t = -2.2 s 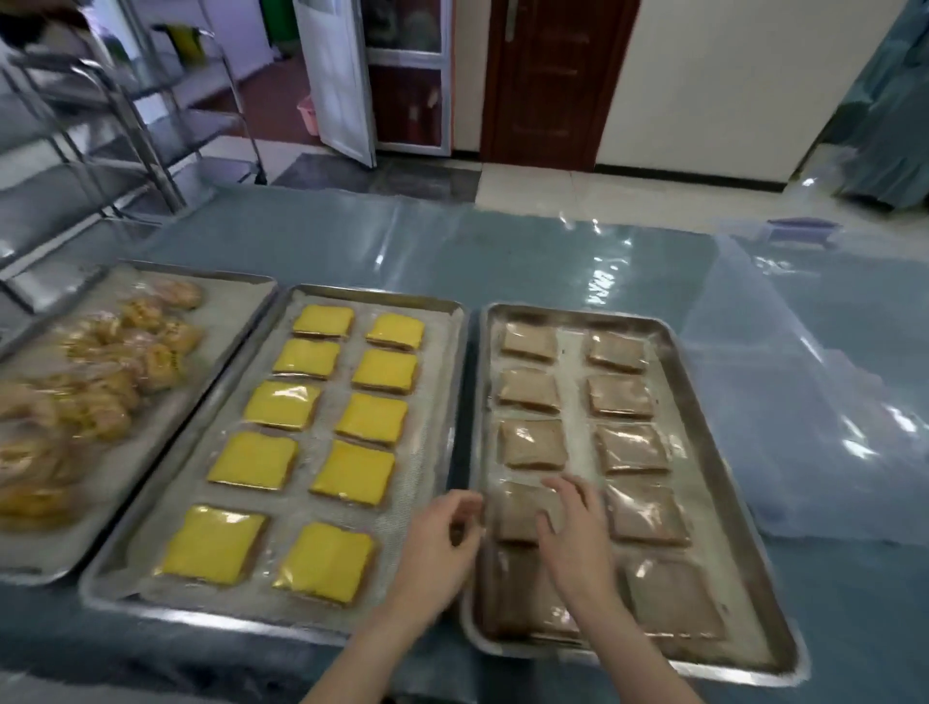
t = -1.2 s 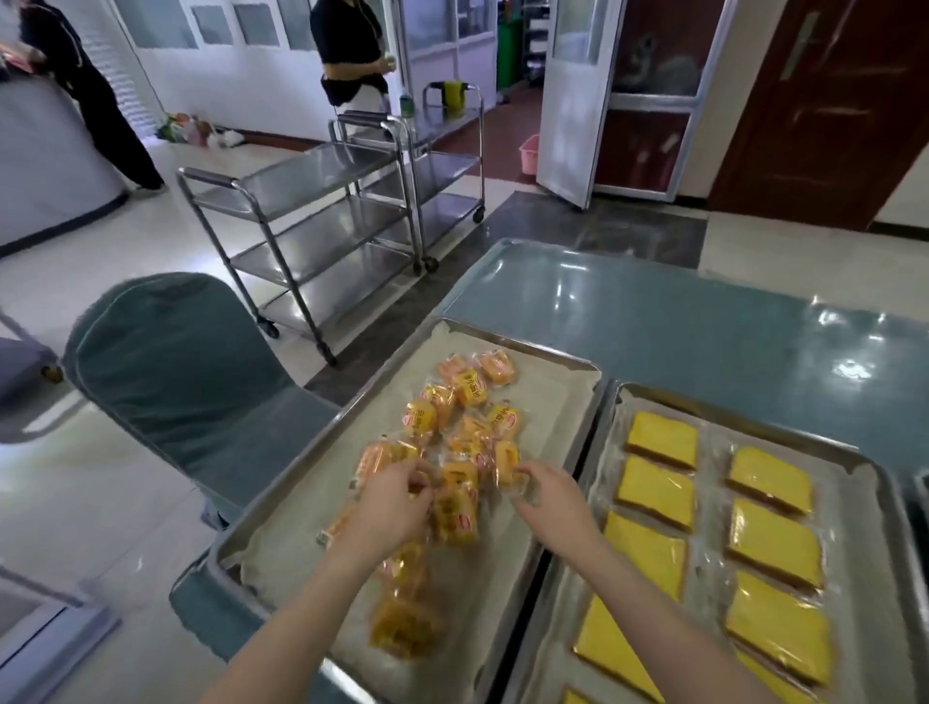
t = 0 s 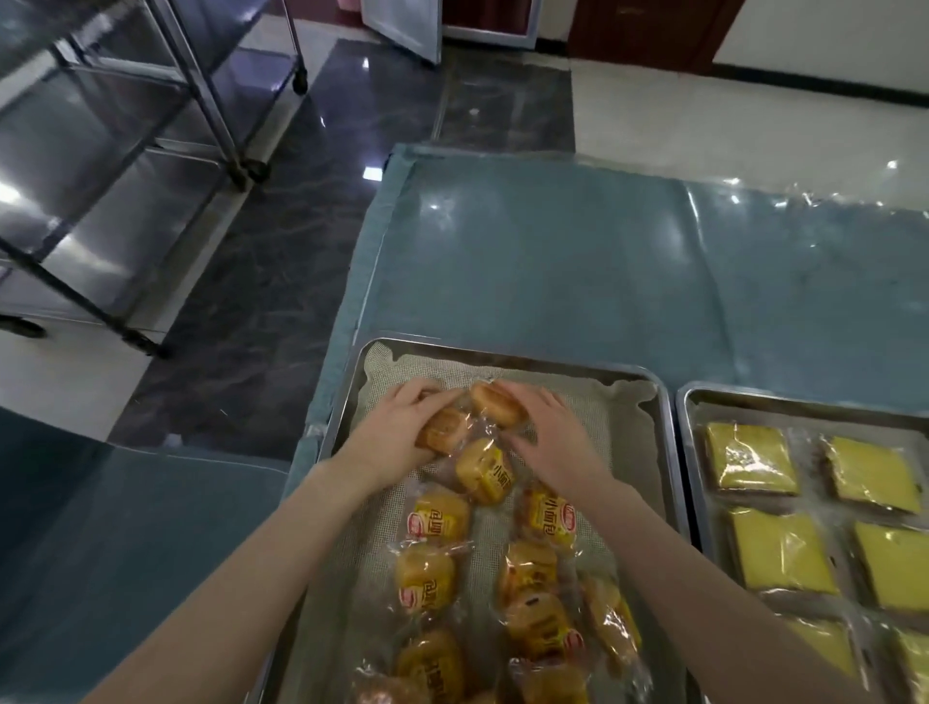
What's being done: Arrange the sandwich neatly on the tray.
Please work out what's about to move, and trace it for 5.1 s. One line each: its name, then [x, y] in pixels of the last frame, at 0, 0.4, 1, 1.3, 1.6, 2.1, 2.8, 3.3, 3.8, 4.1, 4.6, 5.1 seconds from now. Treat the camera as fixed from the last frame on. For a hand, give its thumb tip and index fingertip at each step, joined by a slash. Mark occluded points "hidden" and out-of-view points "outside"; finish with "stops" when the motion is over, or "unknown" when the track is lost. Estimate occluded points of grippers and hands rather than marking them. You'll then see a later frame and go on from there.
wrapped small yellow bun: [444, 428] [438, 406] [444, 410] [453, 410] [437, 412] stops
wrapped small yellow bun: [498, 404] [516, 441] [521, 425] stops
wrapped small yellow bun: [549, 515] [549, 515] [549, 515] [549, 515] [543, 504] [576, 438] [591, 440] stops
wrapped small yellow bun: [485, 469] [485, 469] [485, 469] [485, 469] [476, 470] [463, 480] [424, 481] stops
wrapped small yellow bun: [530, 570] [530, 570] [530, 570] [530, 570] [530, 570] [530, 570] [530, 570] [535, 568] [512, 495] [520, 496] stops
wrapped small yellow bun: [613, 620] [613, 620] [613, 620] [613, 620] [613, 620] [613, 620] [613, 620] [613, 620] [613, 620] [623, 583] [598, 543] [612, 519]
wrapped small yellow bun: [438, 517] [438, 517] [438, 517] [438, 517] [438, 517] [438, 517] [418, 572] [429, 577] [462, 577] [471, 559] [475, 568] [459, 567]
left hand: [440, 451]/[463, 382] [425, 399]/[433, 381] [453, 420]/[454, 377] [461, 419]/[468, 381] [500, 478]/[492, 446] [471, 500]/[464, 455] [414, 575]/[397, 564] [440, 559]/[428, 546] [462, 550]/[437, 511] [507, 579]/[461, 508] [489, 595]/[476, 511] [457, 596]/[470, 499]
right hand: [502, 430]/[499, 379] [533, 450]/[522, 429] [534, 416]/[556, 388] [538, 430]/[561, 396] [526, 497]/[564, 478] [577, 440]/[580, 397] [437, 510]/[430, 458] [565, 576]/[505, 534] [527, 499]/[543, 458] [593, 526]/[621, 486] [583, 538]/[596, 509] [592, 523]/[609, 477]

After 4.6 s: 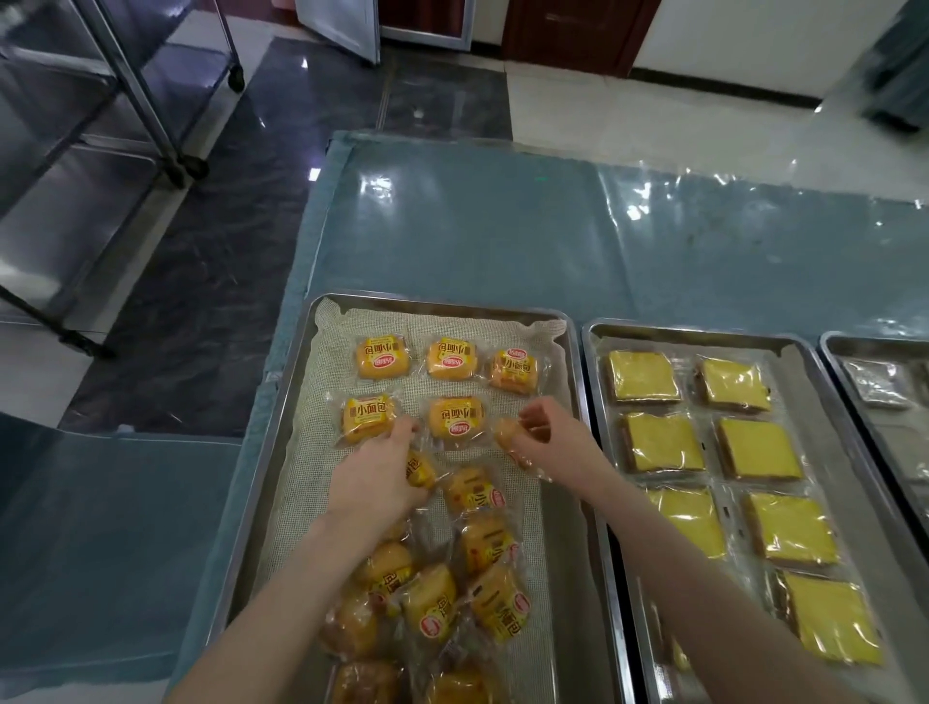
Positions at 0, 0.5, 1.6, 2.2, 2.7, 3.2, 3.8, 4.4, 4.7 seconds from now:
wrapped small yellow bun: [514, 435] [529, 420] [526, 434] stops
wrapped small yellow bun: [418, 469] [405, 473] [387, 474] [387, 474] [394, 476] [365, 490] [352, 490] stops
wrapped small yellow bun: [472, 492] [472, 492] [472, 492] [472, 492] [465, 485] [442, 488] stops
wrapped small yellow bun: [488, 543] [488, 543] [478, 555] [460, 601] [453, 593] [453, 593] [453, 591] [537, 505] [518, 500]
wrapped small yellow bun: hidden hidden [388, 512] [380, 563] [364, 587] [364, 587] [364, 587] [364, 587] [375, 593]
wrapped small yellow bun: [386, 570] [386, 570] [398, 568] [395, 645] [366, 637] stops
left hand: [430, 487]/[416, 422] [404, 496]/[412, 417] [397, 568]/[385, 503] [397, 658]/[370, 582] [401, 507]/[386, 449] [342, 514]/[370, 465] [455, 573]/[448, 536] [371, 574]/[385, 552] [379, 596]/[388, 596]
right hand: [504, 435]/[515, 415] [512, 427]/[526, 392] [447, 570]/[481, 496] [439, 644]/[449, 545] [446, 496]/[479, 458] [437, 513]/[431, 463] [437, 630]/[466, 549] [545, 523]/[534, 472] [521, 519]/[505, 478]

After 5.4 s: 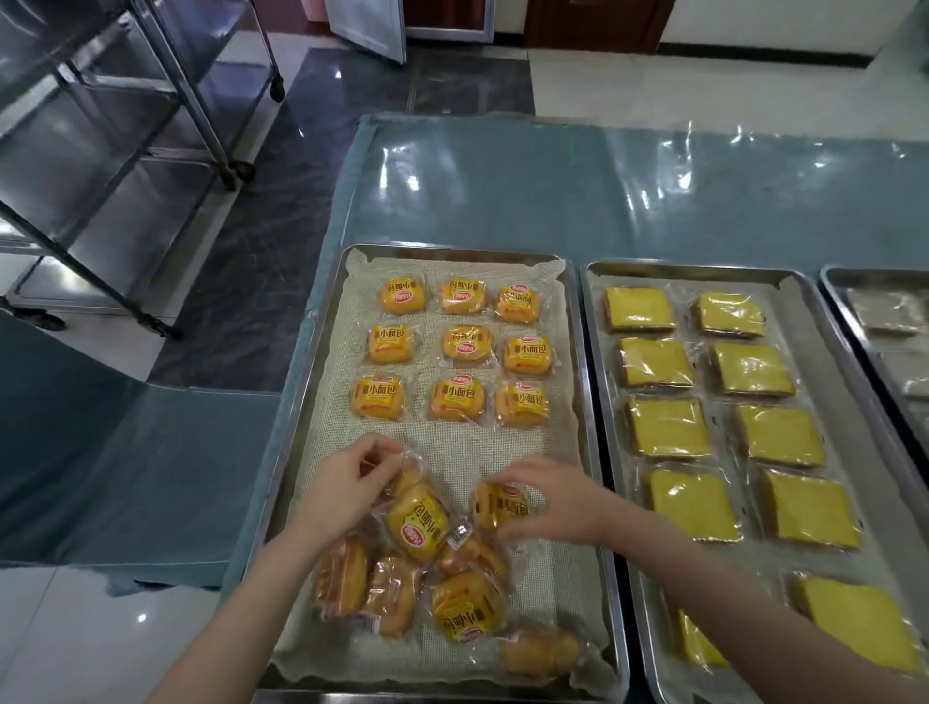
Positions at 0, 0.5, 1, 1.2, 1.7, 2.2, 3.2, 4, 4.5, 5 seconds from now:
wrapped small yellow bun: [499, 505] [521, 454] stops
wrapped small yellow bun: [417, 521] [417, 521] [414, 527] [429, 498] [446, 452] [449, 459] stops
wrapped small yellow bun: [402, 476] [396, 471] [384, 483] [382, 476] [334, 473] [353, 482] [343, 485] [351, 526] stops
wrapped small yellow bun: [343, 576] [343, 576] [343, 576] [343, 576] [343, 576] [343, 576] [343, 576] [328, 626] [318, 602] [382, 608]
wrapped small yellow bun: [393, 594] [393, 594] [393, 594] [393, 594] [393, 594] [393, 594] [393, 594] [393, 594] [389, 599] [453, 535]
left hand: [401, 457]/[403, 455] [423, 472]/[411, 453] [395, 487]/[390, 466] [368, 474]/[364, 454] [300, 462]/[292, 441] [312, 465]/[311, 442] [301, 473]/[299, 452] [337, 656]/[322, 615] [292, 587]/[304, 569] [342, 567]/[358, 567]
right hand: [497, 531]/[486, 477] [509, 476]/[509, 427] [402, 563]/[409, 492] [416, 528]/[415, 472] [450, 469]/[433, 424] [445, 476]/[435, 435] [363, 513]/[343, 450] [382, 532]/[335, 493] [415, 646]/[365, 588] [459, 587]/[452, 507]

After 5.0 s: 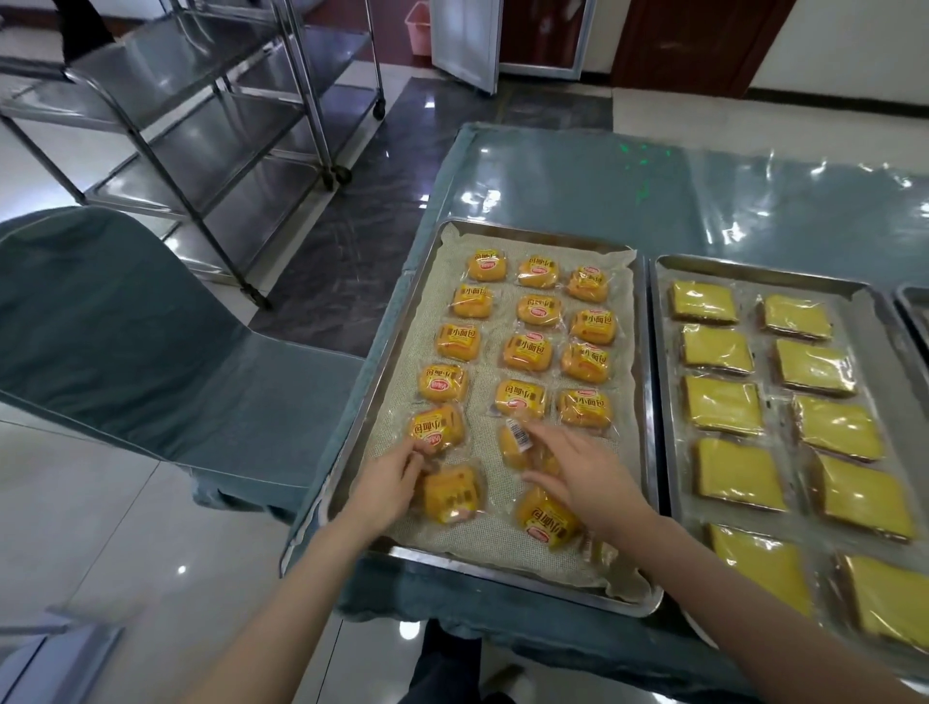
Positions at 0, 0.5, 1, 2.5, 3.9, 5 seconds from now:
wrapped small yellow bun: [547, 517] [547, 517] [547, 517] [547, 517] [524, 530] [509, 523]
wrapped small yellow bun: [598, 550] [598, 550] [598, 550] [598, 550] [631, 547] [588, 540]
left hand: [423, 454]/[435, 458] [453, 502]/[455, 457] [454, 451]/[451, 403] [563, 475]/[556, 454] [530, 553]/[542, 497] [523, 490]/[524, 457]
right hand: [522, 475]/[522, 417] [519, 464]/[526, 413] [527, 458]/[533, 415] [586, 457]/[586, 434] [633, 580]/[620, 517] [583, 517]/[588, 469]

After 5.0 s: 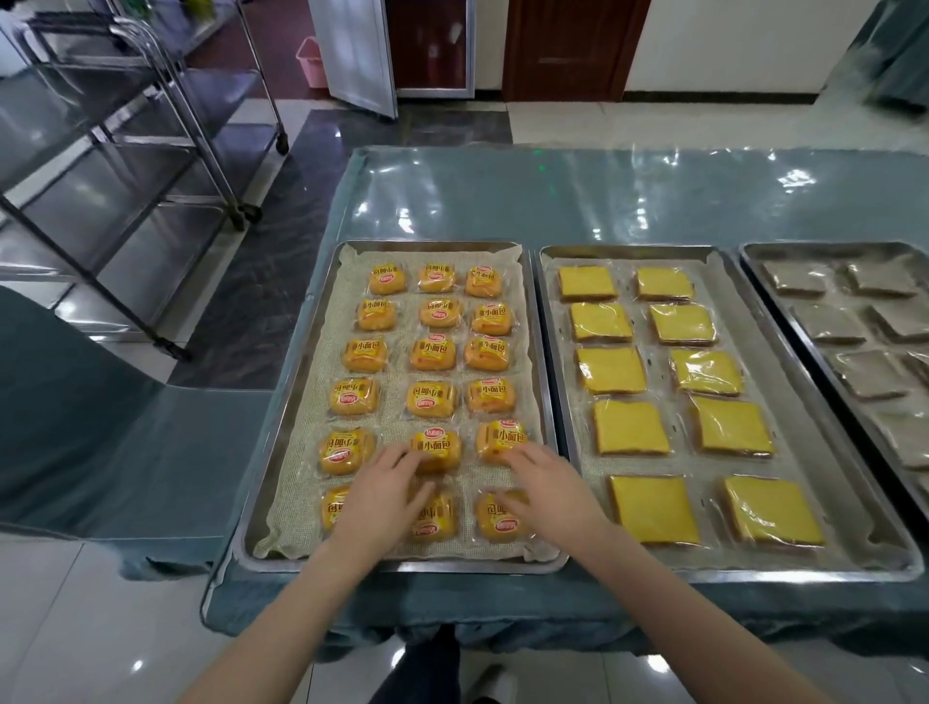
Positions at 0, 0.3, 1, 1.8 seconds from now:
wrapped small yellow bun: [501, 438] [490, 444] [504, 459] [504, 459]
left hand: [433, 481]/[432, 450] [444, 460]/[457, 423] [438, 416]/[440, 389] [473, 362]/[467, 336]
right hand: [491, 493]/[492, 449] [500, 461]/[483, 410] [495, 409]/[493, 377] [503, 351]/[489, 324]

